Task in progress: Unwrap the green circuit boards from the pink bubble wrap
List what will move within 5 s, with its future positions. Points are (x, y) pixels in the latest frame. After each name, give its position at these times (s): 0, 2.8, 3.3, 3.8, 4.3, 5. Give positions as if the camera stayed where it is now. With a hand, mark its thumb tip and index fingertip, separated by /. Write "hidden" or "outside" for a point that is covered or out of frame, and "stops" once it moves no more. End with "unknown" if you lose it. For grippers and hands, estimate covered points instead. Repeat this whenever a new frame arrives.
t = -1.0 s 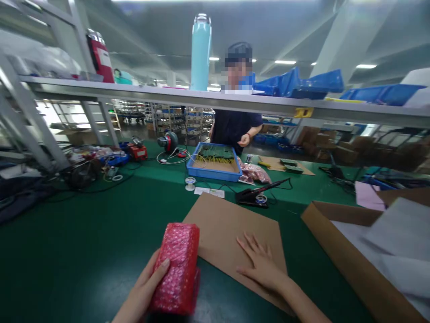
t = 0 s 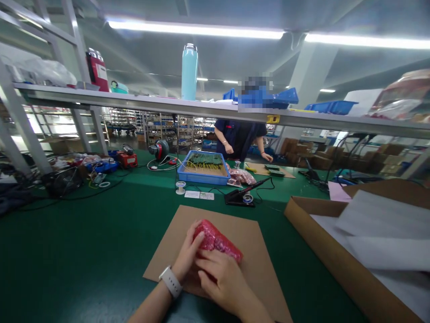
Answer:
pink bubble wrap: (218, 242) (204, 248) (203, 251) (201, 257) (203, 255) (209, 252)
left hand: (204, 235)/(204, 224) (200, 246)/(206, 238) (197, 241)/(201, 236) (200, 247)/(203, 243) (196, 235)/(199, 235) (159, 221)/(162, 218)
right hand: (206, 267)/(197, 264) (200, 270)/(208, 233) (210, 267)/(209, 235) (211, 268)/(209, 237) (209, 266)/(209, 235) (239, 238)/(235, 223)

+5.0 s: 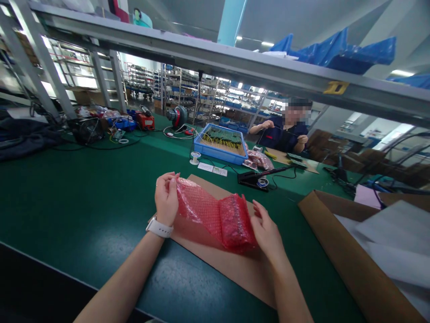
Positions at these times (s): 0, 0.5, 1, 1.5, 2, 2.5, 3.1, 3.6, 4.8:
pink bubble wrap: (218, 218) (215, 211) (198, 215) (199, 224) (187, 215) (186, 215) (193, 221) (190, 220) (197, 230)
green circuit board: hidden hidden hidden hidden hidden (264, 220) hidden hidden (201, 211)
green circuit board: hidden hidden hidden hidden (248, 225) hidden hidden (284, 238) (284, 238)
left hand: (175, 180)/(178, 178) (167, 176)/(167, 177) (135, 176)/(127, 167) (200, 226)/(200, 203) (175, 204)/(183, 199) (172, 204)/(180, 198) (174, 206)/(183, 203) (170, 206)/(179, 201) (179, 214)/(179, 206)
right hand: (250, 214)/(247, 200) (256, 222)/(261, 205) (244, 218)/(241, 205) (257, 217)/(261, 207) (260, 217)/(258, 208) (255, 228)/(270, 213) (279, 230)/(292, 222) unknown

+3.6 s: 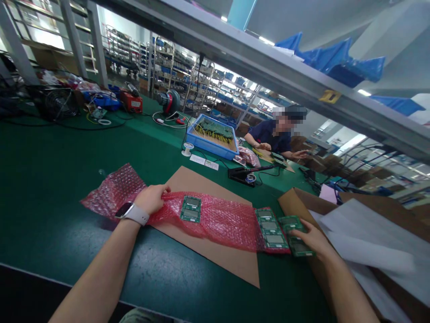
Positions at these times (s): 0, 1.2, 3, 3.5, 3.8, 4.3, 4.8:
pink bubble wrap: (181, 212) (188, 222) (163, 194) (123, 194) (163, 190) (132, 212) (176, 206)
green circuit board: (191, 209) (191, 209) hidden hidden hidden (206, 187) (206, 187)
green circuit board: hidden (192, 204) hidden hidden hidden (205, 180) (205, 180)
green circuit board: (270, 228) (270, 228) hidden hidden hidden (224, 227) (231, 212)
left hand: (160, 198)/(170, 193) (170, 206)/(170, 197) (189, 188)/(194, 178) (169, 191)/(175, 180) (97, 160)/(114, 160) (211, 233)/(212, 205) (202, 231)/(213, 200)

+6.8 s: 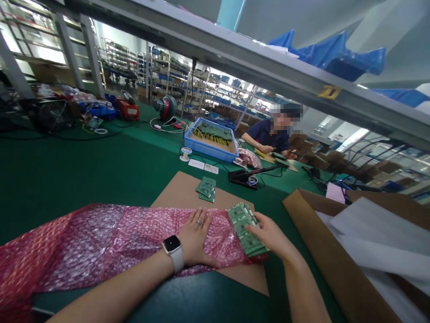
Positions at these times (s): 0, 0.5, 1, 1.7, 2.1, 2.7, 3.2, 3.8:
pink bubble wrap: (128, 244) (118, 249) (118, 251) (141, 244) (145, 246) (145, 247) (156, 247) (157, 244)
green circuit board: (246, 226) (234, 187) (226, 192) stops
green circuit board: (249, 235) (234, 191) (226, 197) stops
green circuit board: hidden hidden hidden hidden (271, 237) (277, 242) (307, 231) hidden
green circuit board: hidden hidden hidden (271, 243) hidden hidden (291, 243) (291, 243)
left hand: (221, 264)/(211, 215) (209, 267)/(197, 213) (228, 285)/(221, 232) (224, 308)/(221, 241) (223, 307)/(220, 242) stops
right hand: (245, 224)/(242, 215) (235, 186)/(235, 183) (225, 231)/(232, 211) (273, 238)/(273, 229) (268, 246)/(278, 234) (279, 244)/(284, 234) (308, 239)/(317, 223) unknown

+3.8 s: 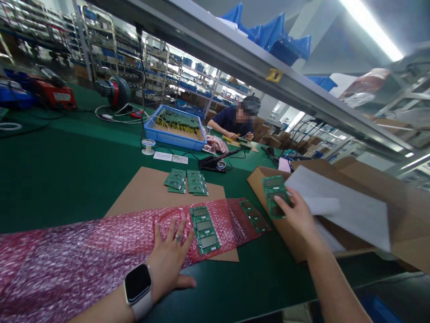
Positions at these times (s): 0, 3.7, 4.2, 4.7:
pink bubble wrap: (121, 256) hidden hidden (131, 250)
cardboard box with hinged lid: (321, 215) (305, 238) (327, 223) (324, 216)

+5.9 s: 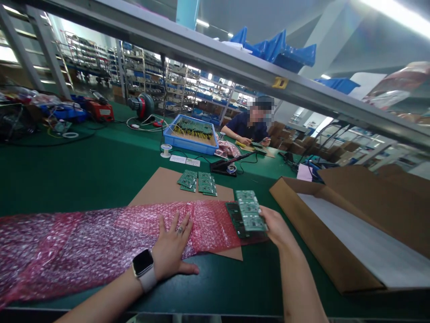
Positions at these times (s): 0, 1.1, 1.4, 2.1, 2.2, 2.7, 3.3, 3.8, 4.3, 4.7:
pink bubble wrap: hidden (130, 243) (125, 240) (129, 234) (129, 234) (129, 234) (129, 234) (163, 221) (156, 225) (152, 226)
green circuit board: (187, 178) (187, 178) (187, 178) (188, 189) (191, 192) (198, 197) (191, 181) (187, 182) stops
green circuit board: (250, 212) (252, 209) (262, 217) (262, 217) (262, 217) (262, 217) (262, 217) (260, 210) (258, 212) (259, 215)
right hand: (256, 207)/(246, 209) (259, 215)/(260, 212) (214, 193)/(214, 185) (197, 180)/(189, 182) (191, 193)/(189, 192) (222, 194)/(218, 195) (255, 216)/(262, 203) (257, 211)/(265, 204) (253, 211)/(263, 204) (255, 211)/(259, 216)

